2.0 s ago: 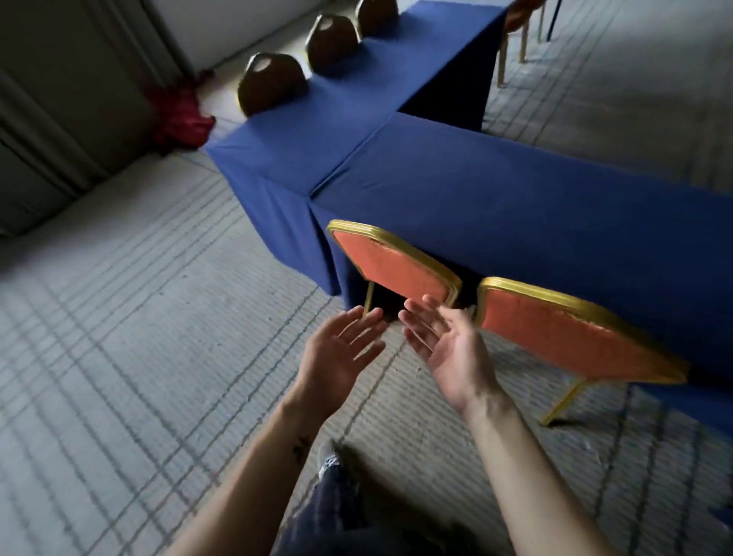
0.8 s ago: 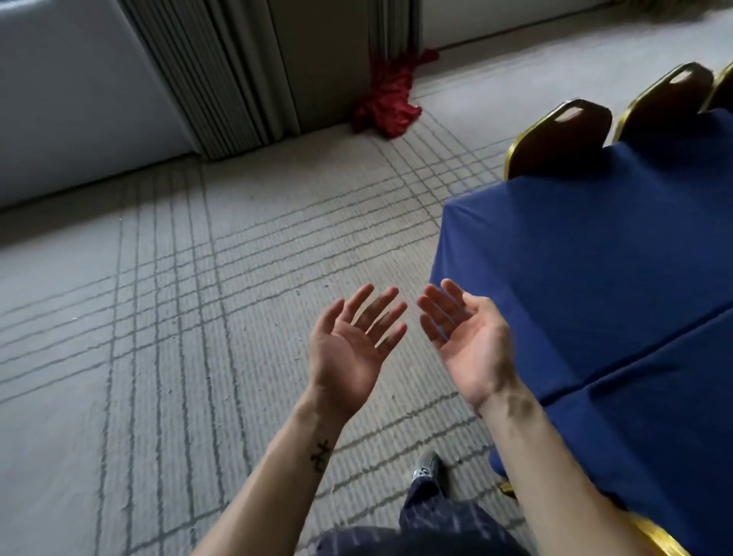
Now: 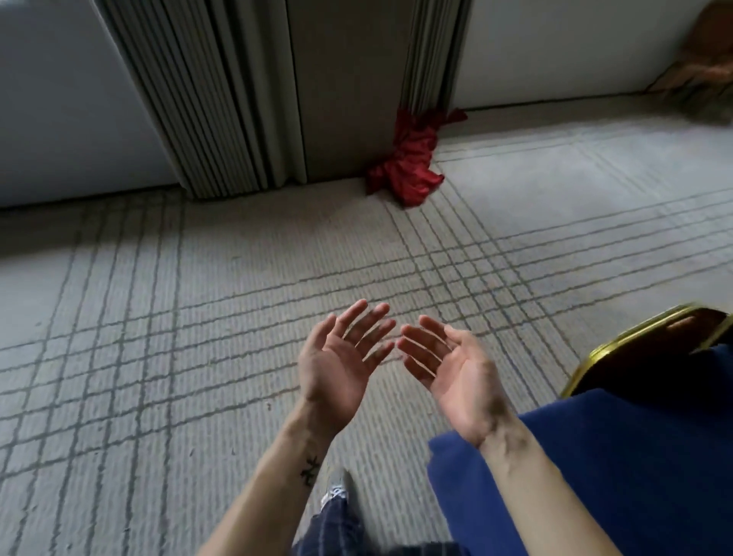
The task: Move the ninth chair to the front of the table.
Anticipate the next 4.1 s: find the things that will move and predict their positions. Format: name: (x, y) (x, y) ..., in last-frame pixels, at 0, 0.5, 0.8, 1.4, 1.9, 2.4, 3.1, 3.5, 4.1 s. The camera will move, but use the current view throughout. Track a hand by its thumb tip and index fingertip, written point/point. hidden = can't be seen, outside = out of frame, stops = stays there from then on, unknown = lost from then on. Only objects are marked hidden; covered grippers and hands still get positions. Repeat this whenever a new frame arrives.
left hand: (337, 316)/(367, 306) (432, 147)/(446, 157) (471, 86)/(486, 90) (538, 33)/(549, 40) (602, 25)/(613, 30) (648, 15)/(655, 21) outside/(702, 3) outside outside
right hand: (446, 329)/(419, 320) (494, 176)/(477, 170) (531, 107)/(516, 101) (583, 46)/(572, 47) (637, 40)/(630, 39) (682, 25)/(675, 23) (723, 8)/(717, 7) outside outside

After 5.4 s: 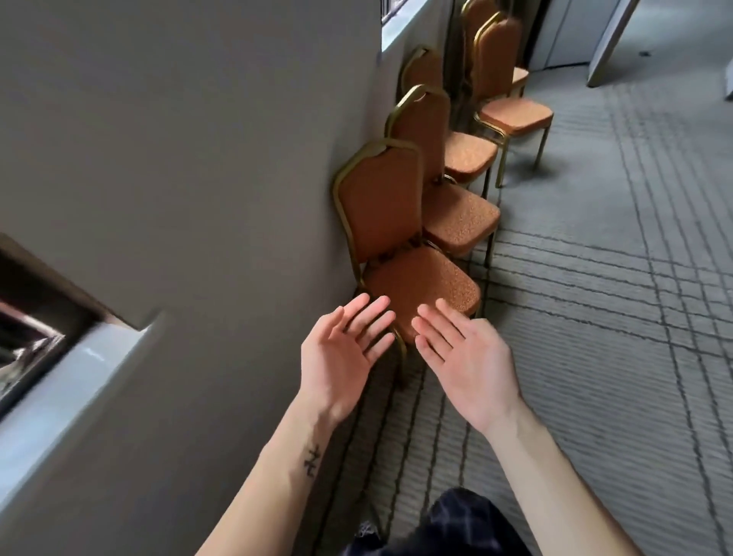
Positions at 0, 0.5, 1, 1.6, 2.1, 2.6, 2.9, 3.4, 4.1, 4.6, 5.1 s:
orange banquet chair with gold frame: (389, 224) (389, 224) (389, 224) (389, 224) (389, 224) (389, 224) (414, 261) (447, 293) (462, 306) (480, 317) (498, 346)
left hand: (343, 314)/(367, 304) (371, 188)/(385, 189) (366, 142)/(379, 145) (355, 127)/(367, 129) (361, 119)/(371, 124) (399, 117)/(408, 123) (441, 131)/(450, 134) (505, 157)/(510, 171) (523, 189)/(534, 187) (542, 186)/(542, 184) (580, 222)/(573, 217)
right hand: (463, 320)/(435, 305) (439, 193)/(422, 189) (420, 144)/(407, 143) (381, 140)/(375, 141) (391, 136)/(377, 141) (426, 138)/(408, 140) (466, 147)/(436, 147) (496, 164)/(482, 163) (512, 191)/(512, 198) (544, 186)/(548, 198) (593, 242)/(596, 254)

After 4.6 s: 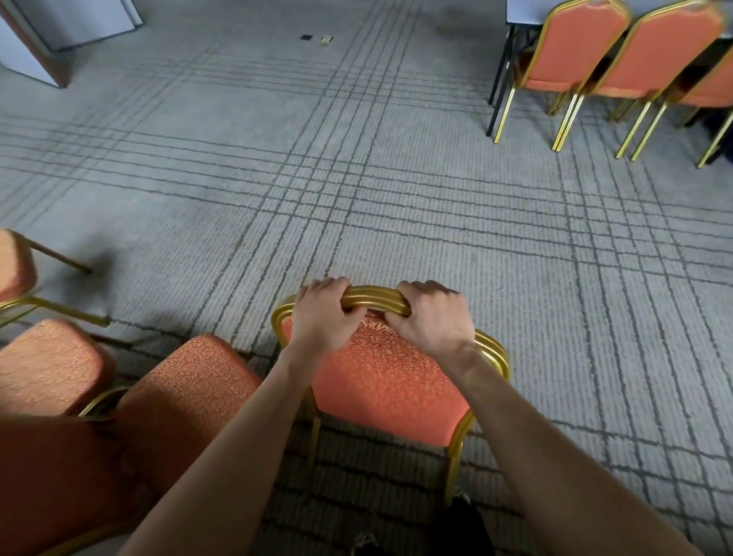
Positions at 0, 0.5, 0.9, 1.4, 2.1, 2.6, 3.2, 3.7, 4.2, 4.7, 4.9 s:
orange banquet chair with gold frame: (387, 384) (423, 364) (420, 354) (437, 338) (489, 300) (586, 265) (699, 249) outside outside outside outside
left hand: (361, 305)/(347, 302) (432, 278)/(408, 280) (433, 255)/(420, 260) (432, 225)/(416, 228) (542, 175)/(518, 168) (714, 134)/(689, 123) outside outside outside outside outside
right hand: (385, 306)/(405, 305) (460, 273)/(479, 276) (467, 264)/(488, 262) (467, 230)/(485, 231) (582, 184)/(608, 196) outside outside outside outside outside outside

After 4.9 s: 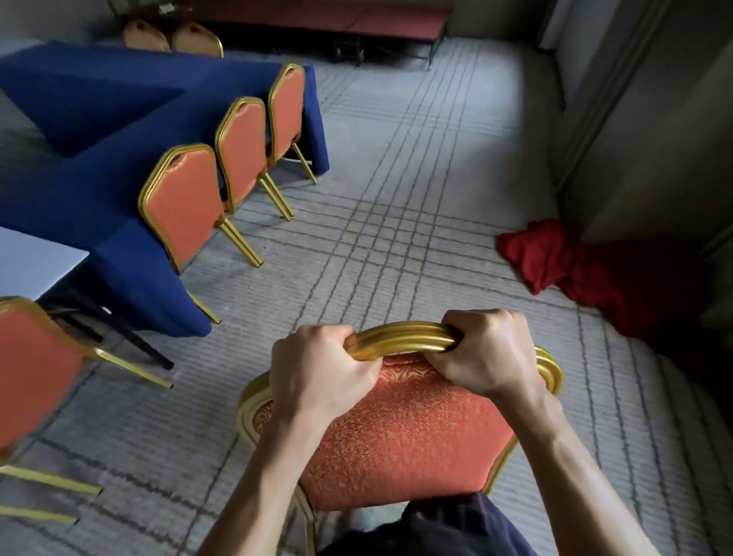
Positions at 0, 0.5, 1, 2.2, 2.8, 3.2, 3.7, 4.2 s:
orange banquet chair with gold frame: (399, 433) (430, 226) (434, 145) (421, 30) (404, 7) (397, 0) outside outside
left hand: (374, 352)/(338, 361) (417, 186)/(393, 188) (420, 127)/(406, 125) (416, 15)/(406, 19) (396, 0)/(389, 1) outside outside outside
right hand: (427, 343)/(462, 344) (448, 187)/(469, 190) (447, 119)/(463, 116) (427, 26)/(437, 16) outside outside outside outside

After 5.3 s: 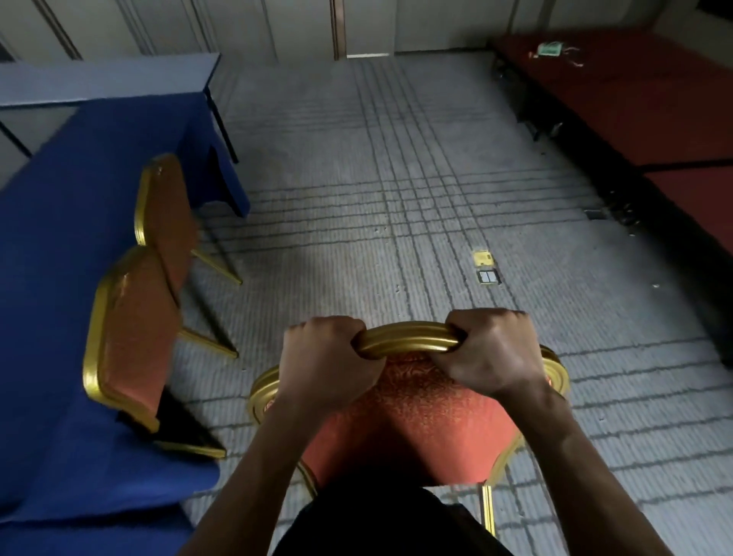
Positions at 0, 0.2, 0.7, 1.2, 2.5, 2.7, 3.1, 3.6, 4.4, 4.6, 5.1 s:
orange banquet chair with gold frame: (407, 422) (377, 306) (362, 181) (339, 96) (235, 34) (217, 40) (171, 50) (148, 69) (179, 73) (193, 77) (222, 86)
left hand: (379, 350)/(348, 360) (354, 252)/(326, 257) (341, 144)/(326, 148) (315, 76)/(306, 82) (210, 31)/(205, 24) (193, 38)/(190, 33) (150, 50)/(147, 48) (130, 74)/(127, 70) (153, 69)/(152, 70) (171, 70)/(170, 80) (215, 82)/(208, 93)
right hand: (436, 351)/(464, 349) (402, 247)/(428, 247) (372, 143)/(393, 147) (335, 74)/(353, 67) (218, 23)/(229, 21) (201, 31)/(209, 25) (157, 46)/(163, 37) (132, 66)/(140, 58) (158, 68)/(162, 63) (175, 68)/(176, 73) (213, 78)/(211, 86)

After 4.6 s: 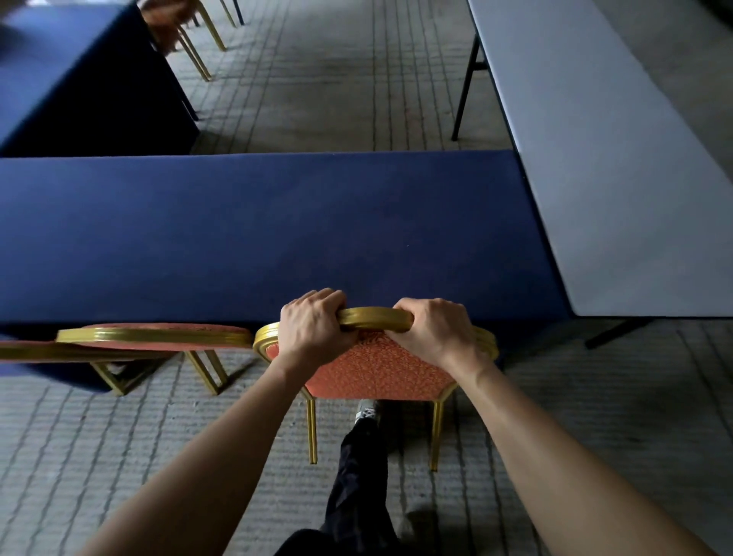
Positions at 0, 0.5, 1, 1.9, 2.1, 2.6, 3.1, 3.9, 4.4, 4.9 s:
orange banquet chair with gold frame: (373, 365) (370, 436) (361, 518) (354, 522) (357, 511) (352, 449) (363, 392) (371, 338) (373, 336) (372, 349)
left hand: (356, 319)/(339, 318) (358, 429)/(339, 405) outside/(335, 522) (308, 517)/(301, 514) (311, 513)/(315, 510) (307, 450)/(303, 441) (320, 374)/(316, 378) (333, 319)/(326, 324) (333, 317)/(325, 326) (315, 330)/(333, 348)
right hand: (381, 321)/(396, 320) (369, 422)/(381, 404) outside/(371, 524) (392, 536)/(384, 526) (382, 520)/(377, 515) (371, 452)/(368, 449) (378, 380)/(373, 382) (384, 316)/(382, 322) (387, 314)/(384, 320) (385, 323)/(365, 338)

